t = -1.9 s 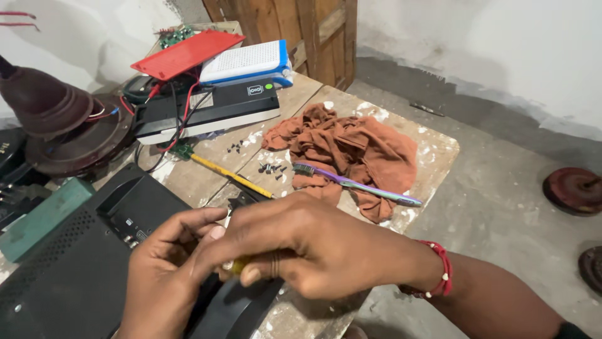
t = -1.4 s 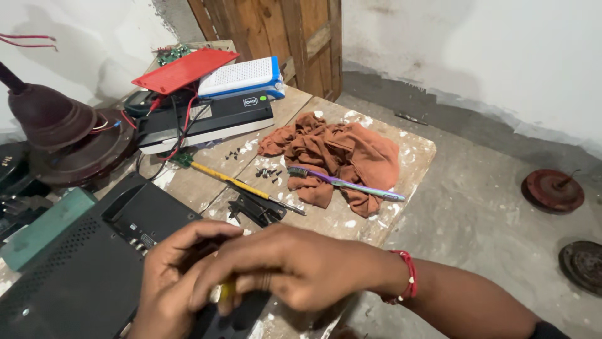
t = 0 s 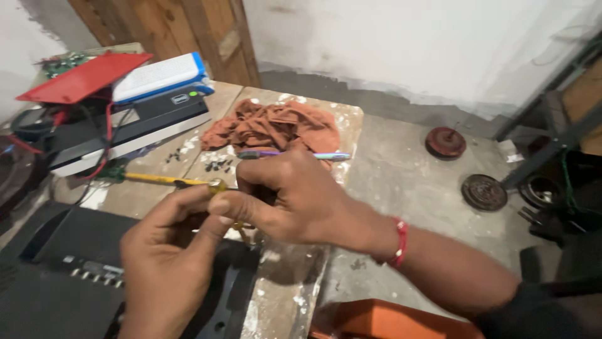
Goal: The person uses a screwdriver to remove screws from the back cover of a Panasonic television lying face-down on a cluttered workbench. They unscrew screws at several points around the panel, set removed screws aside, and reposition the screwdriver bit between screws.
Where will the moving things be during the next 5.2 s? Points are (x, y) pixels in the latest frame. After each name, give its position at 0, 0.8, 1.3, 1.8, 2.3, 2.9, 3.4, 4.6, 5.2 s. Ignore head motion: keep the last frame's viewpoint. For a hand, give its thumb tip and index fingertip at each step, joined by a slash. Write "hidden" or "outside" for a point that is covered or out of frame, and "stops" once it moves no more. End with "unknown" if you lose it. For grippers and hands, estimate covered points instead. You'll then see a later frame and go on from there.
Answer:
small screwdriver with translucent yellow handle: (229, 209) (257, 193) (260, 199) (235, 200) (251, 205) (256, 207) hidden (258, 186) (253, 191)
left hand: (224, 212)/(216, 192) (218, 211)/(217, 199) (217, 208)/(219, 199) (214, 209)/(215, 200) (217, 210)/(215, 203) (215, 215)/(216, 208) (215, 218)/(216, 212) (217, 220)/(214, 211) (224, 225)/(226, 217)
right hand: (219, 206)/(250, 203) (256, 194)/(267, 180) (274, 201)/(269, 184) (230, 225)/(241, 195) (276, 201)/(254, 193) (262, 222)/(239, 206) (288, 207)/(235, 201) (247, 189)/(237, 177) (254, 187)/(230, 178)

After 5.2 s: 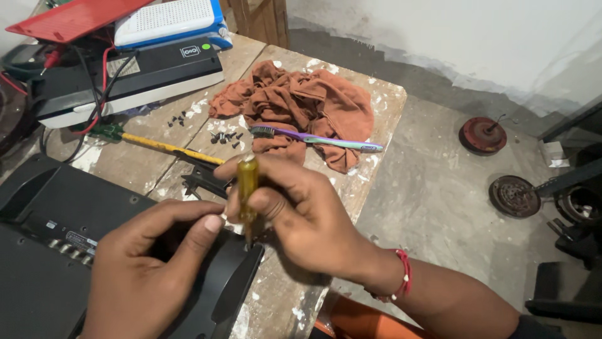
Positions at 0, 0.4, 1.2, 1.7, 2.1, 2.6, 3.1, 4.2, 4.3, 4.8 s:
small screwdriver with translucent yellow handle: (248, 196) (254, 187) (251, 189) (247, 191) (249, 186) (253, 199) (233, 221) (228, 216) (219, 229) (223, 223)
left hand: (213, 224)/(217, 213) (230, 230)/(234, 219) (227, 229)/(231, 215) (237, 236)/(234, 222) (242, 237)/(241, 225) (200, 212)/(208, 197) (218, 225)/(220, 208) (238, 247)/(237, 226) (241, 250)/(236, 236) (240, 247)/(237, 221)
right hand: (249, 194)/(223, 173) (262, 182)/(239, 172) (256, 186)/(233, 176) (248, 190)/(229, 178) (235, 199)/(242, 166) (250, 198)/(237, 182) (236, 221)/(209, 216) (222, 238)/(209, 212) (218, 239)/(195, 209) (212, 249)/(196, 216)

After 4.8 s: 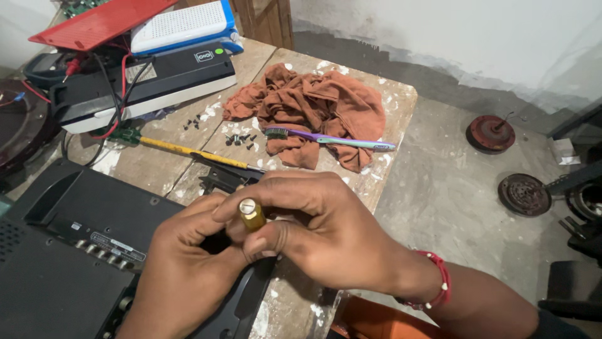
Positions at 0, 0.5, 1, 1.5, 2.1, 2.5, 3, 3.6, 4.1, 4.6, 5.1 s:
small screwdriver with translucent yellow handle: (253, 218) (247, 216) (250, 212) (318, 157) (304, 176) (280, 155) (260, 141) (270, 155) stops
left hand: (263, 243)/(260, 217) (258, 247)/(255, 223) (250, 245)/(250, 231) (250, 227)/(256, 210) (246, 215)/(235, 198) (211, 194)/(199, 194) (212, 179)/(201, 181) (214, 178)/(199, 175) stops
right hand: (245, 242)/(227, 211) (244, 239)/(241, 207) (243, 240)/(238, 202) (325, 146)/(310, 131) (306, 170)/(302, 149) (284, 144)/(271, 130) (252, 121)/(237, 121) (262, 141)/(245, 140) (268, 143)/(247, 141) (279, 152)/(247, 148) (273, 149)/(237, 151)

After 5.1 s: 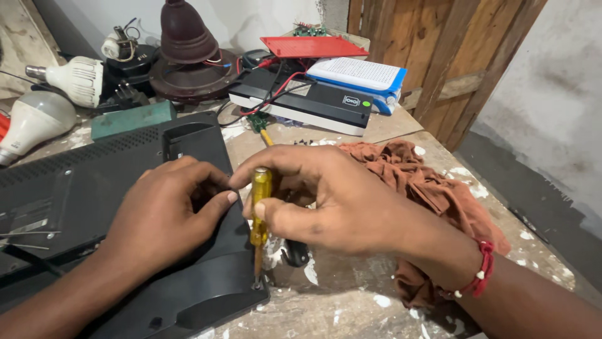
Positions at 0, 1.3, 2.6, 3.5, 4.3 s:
small screwdriver with translucent yellow handle: (260, 220) (253, 225) (208, 271) (241, 229) (236, 232)
left hand: (235, 199)/(225, 187) (235, 198)/(218, 187) (231, 200)/(222, 188) (226, 200)/(221, 187) (222, 201)/(214, 188)
right hand: (260, 213)/(235, 189) (245, 226)/(222, 180) (221, 292)/(227, 252) (240, 249)/(247, 233) (238, 259)/(214, 193)

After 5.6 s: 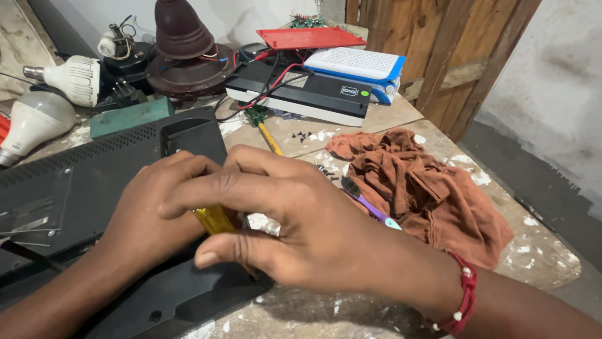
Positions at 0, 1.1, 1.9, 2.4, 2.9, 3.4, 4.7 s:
small screwdriver with translucent yellow handle: (222, 226) (221, 206) (230, 216) (242, 224) (234, 219) (234, 223) (254, 191)
left hand: (225, 212)/(218, 181) (219, 209)/(225, 171) (216, 198)/(207, 185) (212, 194)/(194, 185) (212, 191)/(189, 189) (208, 190)/(188, 190) (212, 185)/(193, 185)
right hand: (207, 270)/(174, 208) (222, 234)/(191, 181) (216, 237)/(195, 194) (226, 223)/(200, 166) (214, 243)/(195, 179) (213, 255)/(192, 199) (241, 204)/(230, 144)

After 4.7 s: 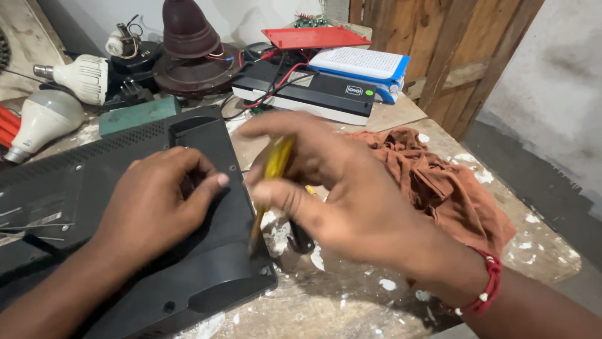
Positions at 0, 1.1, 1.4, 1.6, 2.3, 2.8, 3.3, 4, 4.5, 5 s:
small screwdriver with translucent yellow handle: (270, 186) (230, 139) (224, 134) (226, 135) (224, 137) (224, 138) stops
small metal screw: (266, 270) hidden hidden hidden hidden hidden (219, 266) (214, 265) hidden hidden
left hand: (224, 181)/(205, 181) (204, 174)/(203, 175) (198, 172)/(198, 173) (199, 172)/(199, 172) (199, 171)/(201, 169) (199, 172)/(201, 170) (198, 173)/(198, 176) stops
right hand: (259, 198)/(247, 141) (249, 271)/(255, 264) (253, 280)/(261, 275) (244, 281)/(253, 275) (255, 282)/(264, 271) (248, 277)/(263, 266) (250, 267)/(253, 255) (246, 273)/(245, 262) (245, 277)/(250, 263) (249, 266)/(254, 256)

